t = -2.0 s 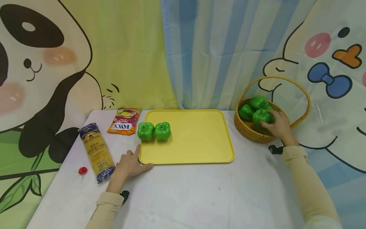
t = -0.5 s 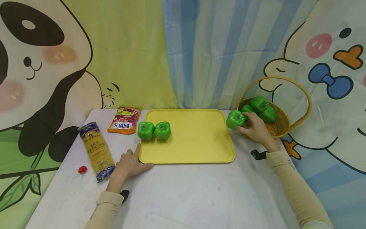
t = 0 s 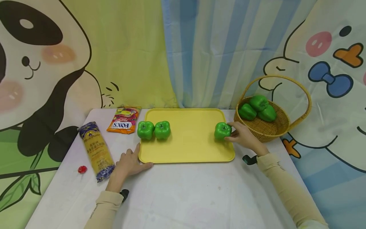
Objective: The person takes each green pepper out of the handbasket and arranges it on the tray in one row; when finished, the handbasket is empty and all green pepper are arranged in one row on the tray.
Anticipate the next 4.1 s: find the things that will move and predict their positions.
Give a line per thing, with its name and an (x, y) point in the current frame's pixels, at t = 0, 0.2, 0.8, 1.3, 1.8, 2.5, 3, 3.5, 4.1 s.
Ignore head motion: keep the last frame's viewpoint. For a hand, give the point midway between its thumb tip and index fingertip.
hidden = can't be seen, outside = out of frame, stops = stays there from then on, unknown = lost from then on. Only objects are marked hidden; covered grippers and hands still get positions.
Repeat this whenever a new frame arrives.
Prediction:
green bell pepper: (223, 131) (220, 132) (207, 132) (196, 131) (183, 130) (179, 129) stops
right hand: (226, 132) (223, 133) (209, 132) (197, 131) (185, 129) (180, 129) (180, 129) (182, 129) (197, 130)

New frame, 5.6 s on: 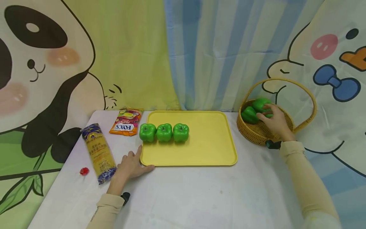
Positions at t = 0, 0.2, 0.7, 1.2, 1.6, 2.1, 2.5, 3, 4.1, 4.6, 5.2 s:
green bell pepper: (261, 104) (261, 104) (262, 104) (261, 103) (260, 104) (260, 104) (261, 103) (259, 109) (227, 124) (215, 132) (207, 133)
right hand: (261, 109) (262, 106) (263, 102) (260, 99) (258, 101) (258, 102) (259, 101) (258, 106) (223, 123) (209, 132) (200, 134)

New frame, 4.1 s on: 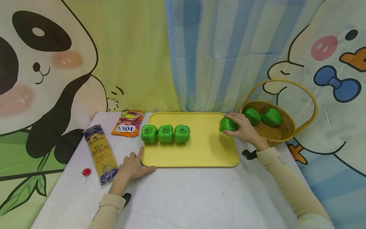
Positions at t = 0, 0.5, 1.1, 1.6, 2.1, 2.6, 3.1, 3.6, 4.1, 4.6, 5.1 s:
green bell pepper: (228, 125) (216, 133) (208, 134) (201, 133) stops
right hand: (224, 124) (209, 133) (201, 135) (194, 133) (191, 132) (190, 132) (193, 131) (205, 127) (228, 121) (246, 110) (251, 105)

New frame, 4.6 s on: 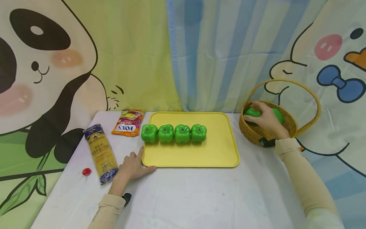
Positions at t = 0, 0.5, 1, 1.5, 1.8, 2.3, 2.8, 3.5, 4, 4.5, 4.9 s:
green bell pepper: (252, 114) (252, 116) (253, 116) (252, 116) (252, 115) (252, 114) (254, 113) (256, 110) (261, 112) (254, 117) (237, 126)

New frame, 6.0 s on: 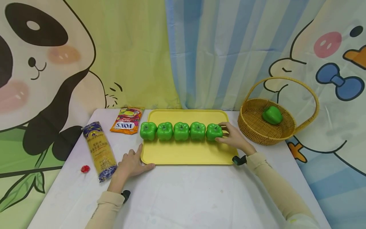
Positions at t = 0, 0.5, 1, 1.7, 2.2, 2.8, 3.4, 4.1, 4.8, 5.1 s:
right hand: (216, 132) (214, 131) (218, 132) (239, 126) (260, 109) (264, 105) (268, 104) (269, 110) stops

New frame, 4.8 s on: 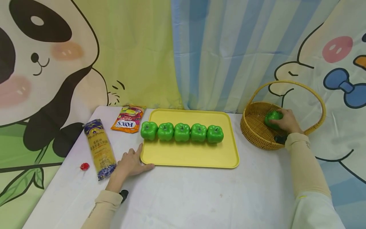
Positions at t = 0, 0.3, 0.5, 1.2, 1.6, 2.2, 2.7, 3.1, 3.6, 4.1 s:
green bell pepper: (274, 120) (273, 120) (271, 119) (271, 111) (263, 116) (246, 125) (236, 134) (233, 135) stops
right hand: (273, 115) (272, 115) (271, 114) (274, 109) (267, 115) (251, 126) (240, 135) (237, 135) (235, 136) (234, 135)

